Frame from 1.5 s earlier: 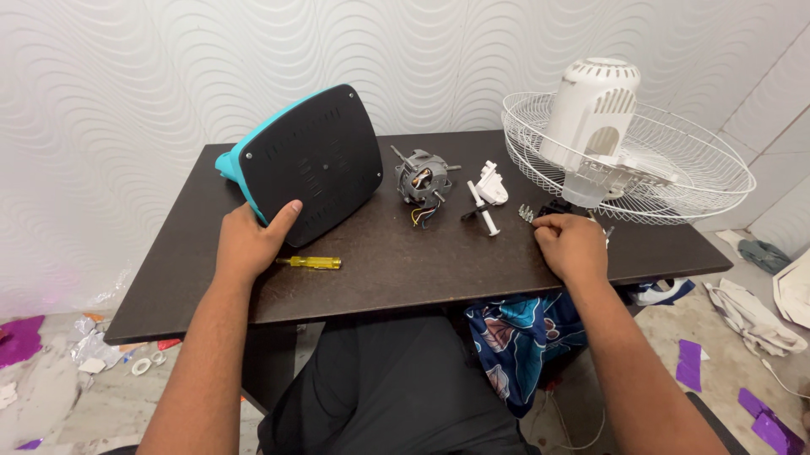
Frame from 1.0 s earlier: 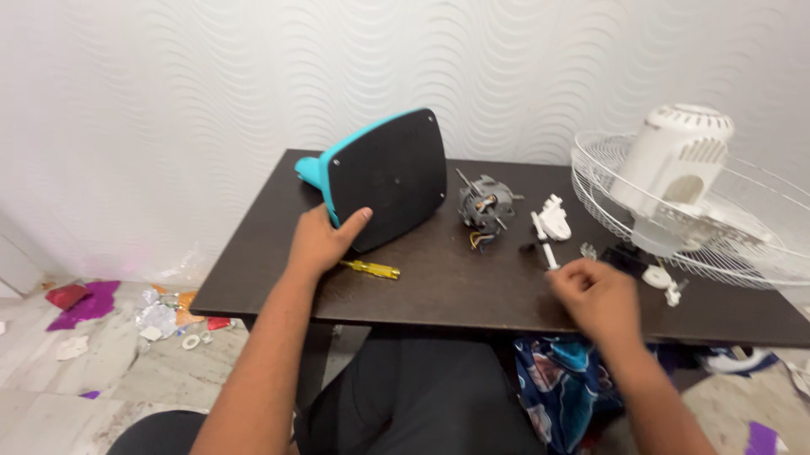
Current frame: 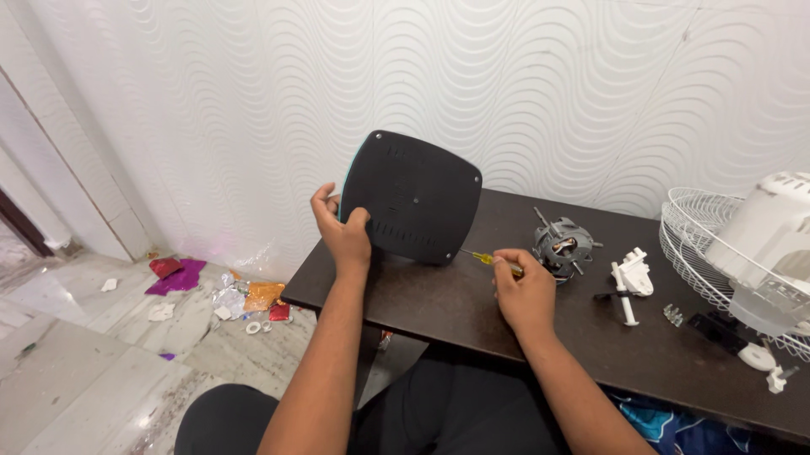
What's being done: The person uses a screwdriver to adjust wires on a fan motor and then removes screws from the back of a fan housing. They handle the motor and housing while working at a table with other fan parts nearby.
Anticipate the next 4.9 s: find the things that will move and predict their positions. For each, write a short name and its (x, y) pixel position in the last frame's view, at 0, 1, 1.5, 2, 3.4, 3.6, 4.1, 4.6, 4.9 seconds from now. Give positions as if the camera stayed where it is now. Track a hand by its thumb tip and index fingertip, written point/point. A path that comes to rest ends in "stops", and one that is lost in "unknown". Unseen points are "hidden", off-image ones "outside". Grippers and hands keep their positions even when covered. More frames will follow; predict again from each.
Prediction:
teal fan base with black bottom plate: (410, 198) (421, 192) (436, 194) stops
yellow screwdriver: (491, 260) (460, 273) (454, 278) (447, 282) (456, 287) (457, 286) stops
small silver screw: (448, 257) (473, 220) (481, 224) (477, 228) (480, 230) (482, 231) stops
left hand: (361, 210)/(332, 183) (420, 231)/(413, 210) (432, 241)/(420, 211) (432, 238)/(418, 209) (436, 243)/(422, 215) (437, 243)/(424, 216) (435, 238)/(423, 217) (436, 240)/(423, 220) (438, 239)/(423, 214)
right hand: (497, 257)/(494, 256) (462, 280)/(462, 266) (452, 285)/(448, 269) (447, 290)/(444, 272) (450, 292)/(458, 282) (449, 294)/(455, 271) (456, 287)/(458, 276) (454, 290)/(452, 278) (457, 282)/(461, 278)

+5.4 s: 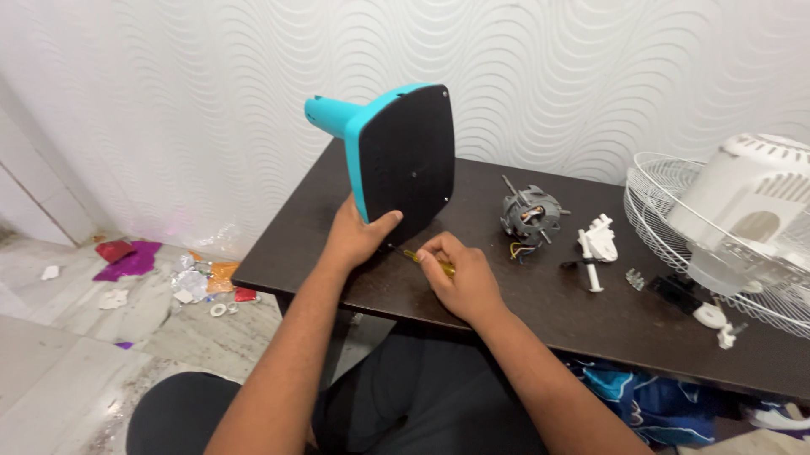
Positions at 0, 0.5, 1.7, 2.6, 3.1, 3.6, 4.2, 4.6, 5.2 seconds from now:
yellow screwdriver: (423, 259) (426, 261) (400, 275) stops
small silver screw: (390, 246) (389, 248) hidden hidden hidden hidden hidden (404, 251) (434, 242)
right hand: (422, 256)/(426, 254) (425, 252)/(426, 248) (400, 253)/(408, 254) (399, 254)/(408, 255) (397, 253)/(407, 256) (398, 253)/(408, 255) (398, 255)/(408, 256) (406, 255)/(411, 251) (437, 244)/(439, 242)

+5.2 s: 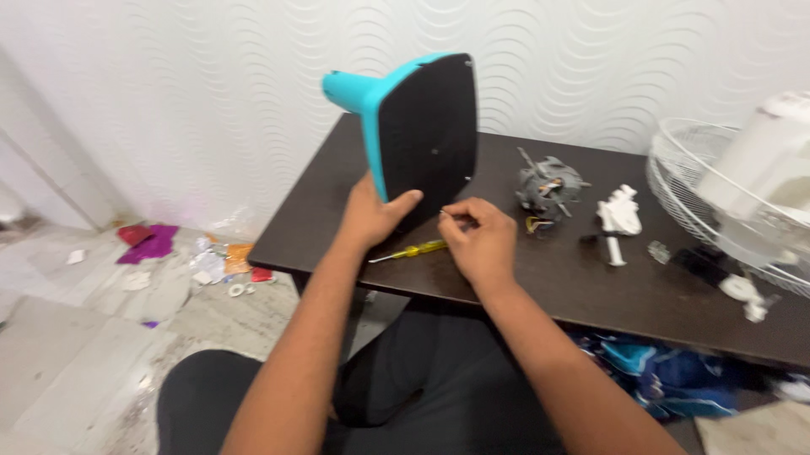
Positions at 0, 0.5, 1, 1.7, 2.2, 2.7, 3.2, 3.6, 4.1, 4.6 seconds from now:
small silver screw: (443, 212) hidden hidden (685, 275) (685, 275) (685, 275) hidden hidden hidden hidden
right hand: (445, 215)/(447, 212) (566, 260)/(561, 249) (687, 268)/(694, 268) (684, 292)/(687, 281) (652, 332)/(663, 307) (644, 310)/(663, 284) (641, 300)/(668, 274) (644, 301)/(686, 279) (648, 294)/(681, 275) (646, 295)/(674, 274)

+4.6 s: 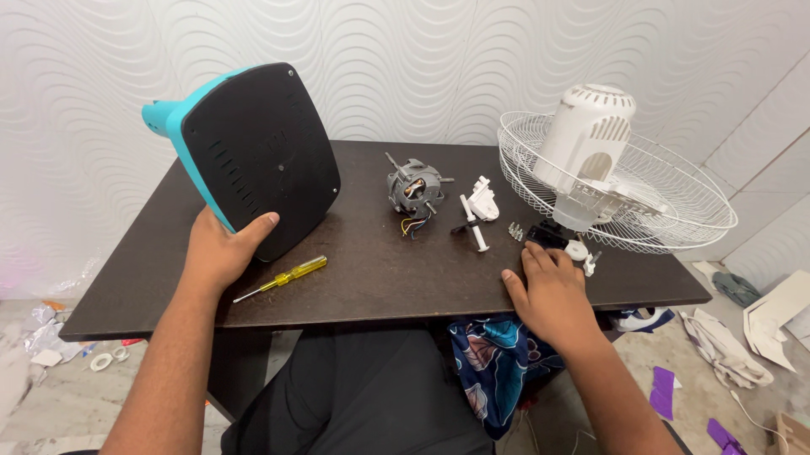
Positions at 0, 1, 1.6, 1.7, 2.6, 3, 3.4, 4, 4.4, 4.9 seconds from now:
teal fan base with black bottom plate: (254, 158) (251, 167) (252, 164) (251, 165) (250, 174) (247, 175) (229, 168) (204, 162) (139, 180) (213, 154)
yellow screwdriver: (282, 278) (282, 278) (282, 278) (282, 278) (282, 278) (282, 278) (292, 280) (322, 245) stops
small silver screw: (335, 190) (330, 190) (331, 190) (331, 191) (319, 202) (320, 208) (299, 213) (262, 228) (231, 207) (269, 224)
left hand: (272, 219)/(253, 200) (268, 219)/(249, 200) (269, 220)/(251, 206) (268, 220)/(249, 205) (253, 222)/(242, 197) (247, 219)/(214, 195) (219, 203)/(181, 190) (195, 198)/(148, 187) (168, 208)/(101, 202) (202, 201)/(158, 163)
right hand: (508, 275)/(527, 251) (511, 283)/(527, 248) (510, 278)/(524, 249) (509, 278)/(522, 248) (497, 293)/(500, 269) (398, 284)/(392, 279) (305, 286)/(303, 271) (322, 247)/(320, 235) stops

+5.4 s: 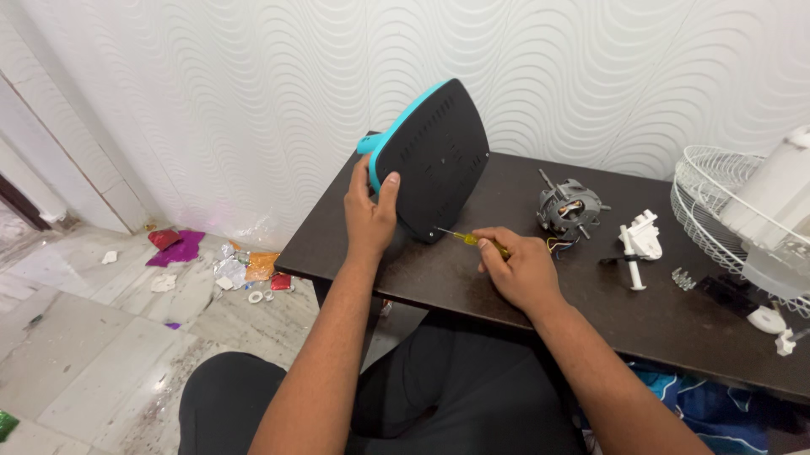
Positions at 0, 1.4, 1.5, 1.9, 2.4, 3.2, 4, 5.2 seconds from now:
teal fan base with black bottom plate: (430, 159) (441, 162) (441, 162) (441, 163) (440, 166) (462, 167) stops
left hand: (394, 175)/(381, 150) (426, 203)/(415, 188) (426, 203)/(415, 188) (426, 203)/(414, 191) (426, 205)/(415, 189) (436, 213)/(423, 195) stops
right hand: (484, 243)/(475, 234) (477, 237)/(466, 232) (479, 237)/(467, 233) (478, 237)/(466, 233) (479, 235)/(467, 233) (467, 254)/(463, 239) (462, 256)/(461, 242) (461, 247)/(461, 237)

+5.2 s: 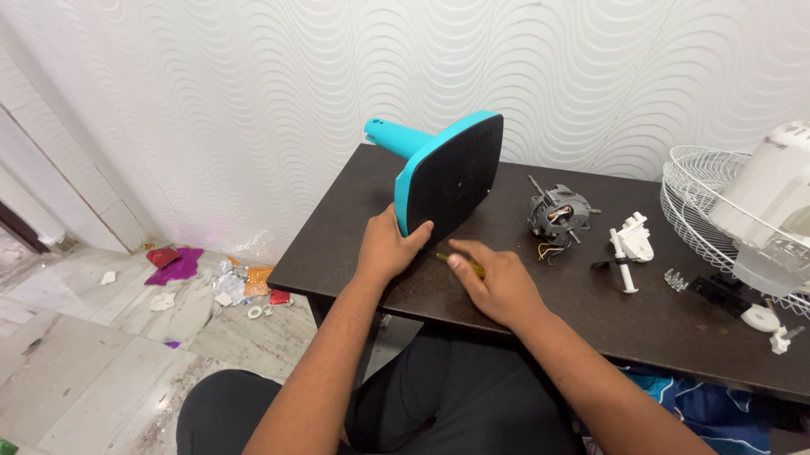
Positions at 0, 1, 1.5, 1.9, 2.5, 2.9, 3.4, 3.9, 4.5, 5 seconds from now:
yellow screwdriver: (456, 260) (457, 260) (457, 261) (456, 262) (458, 261) (460, 264) (459, 262) (449, 273) (435, 275) (435, 275)
right hand: (452, 259)/(452, 249) (455, 262)/(461, 253) (459, 258)/(462, 259) (456, 262)/(452, 254) (456, 263)/(458, 257) (459, 263)/(466, 257) (460, 258)/(461, 256) (459, 279)/(456, 267) (436, 265)/(443, 256) (428, 255)/(437, 256)

